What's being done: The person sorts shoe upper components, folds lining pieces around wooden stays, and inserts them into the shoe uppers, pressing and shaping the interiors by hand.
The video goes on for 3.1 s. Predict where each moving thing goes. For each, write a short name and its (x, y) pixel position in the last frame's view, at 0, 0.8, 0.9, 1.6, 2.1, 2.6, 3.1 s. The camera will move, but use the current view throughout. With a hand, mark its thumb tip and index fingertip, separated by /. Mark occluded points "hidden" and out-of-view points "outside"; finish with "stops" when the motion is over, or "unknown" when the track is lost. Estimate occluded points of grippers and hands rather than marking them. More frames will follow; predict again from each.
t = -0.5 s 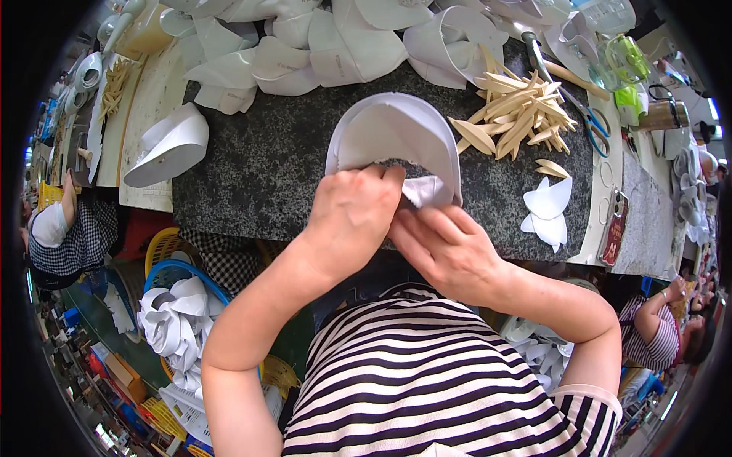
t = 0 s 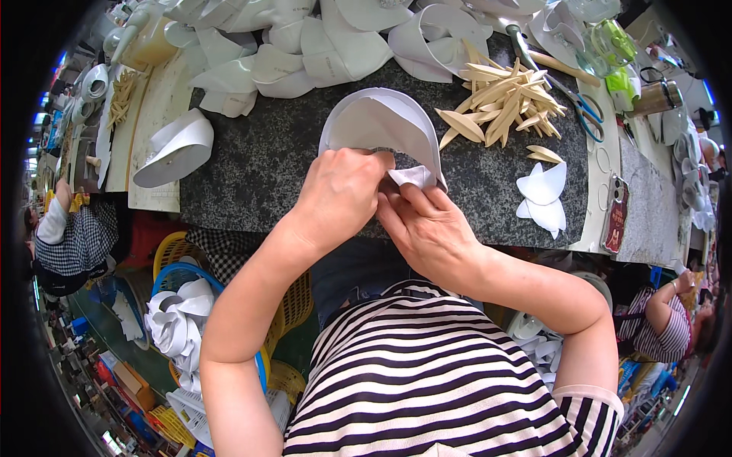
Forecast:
white shoe upper: (381, 133) (378, 131) (379, 130) (381, 153) (380, 152) (381, 169) (410, 167)
left hand: (378, 173)/(381, 169) (378, 173)/(382, 157) (379, 172)/(383, 157) (377, 185)/(382, 168) (373, 185)/(383, 165) (380, 212)/(390, 193) (386, 228)/(393, 199)
right hand: (401, 229)/(385, 196) (408, 240)/(387, 198) (407, 241)/(387, 197) (407, 248)/(386, 207) (401, 242)/(384, 202) (413, 242)/(397, 217) (429, 230)/(414, 189)

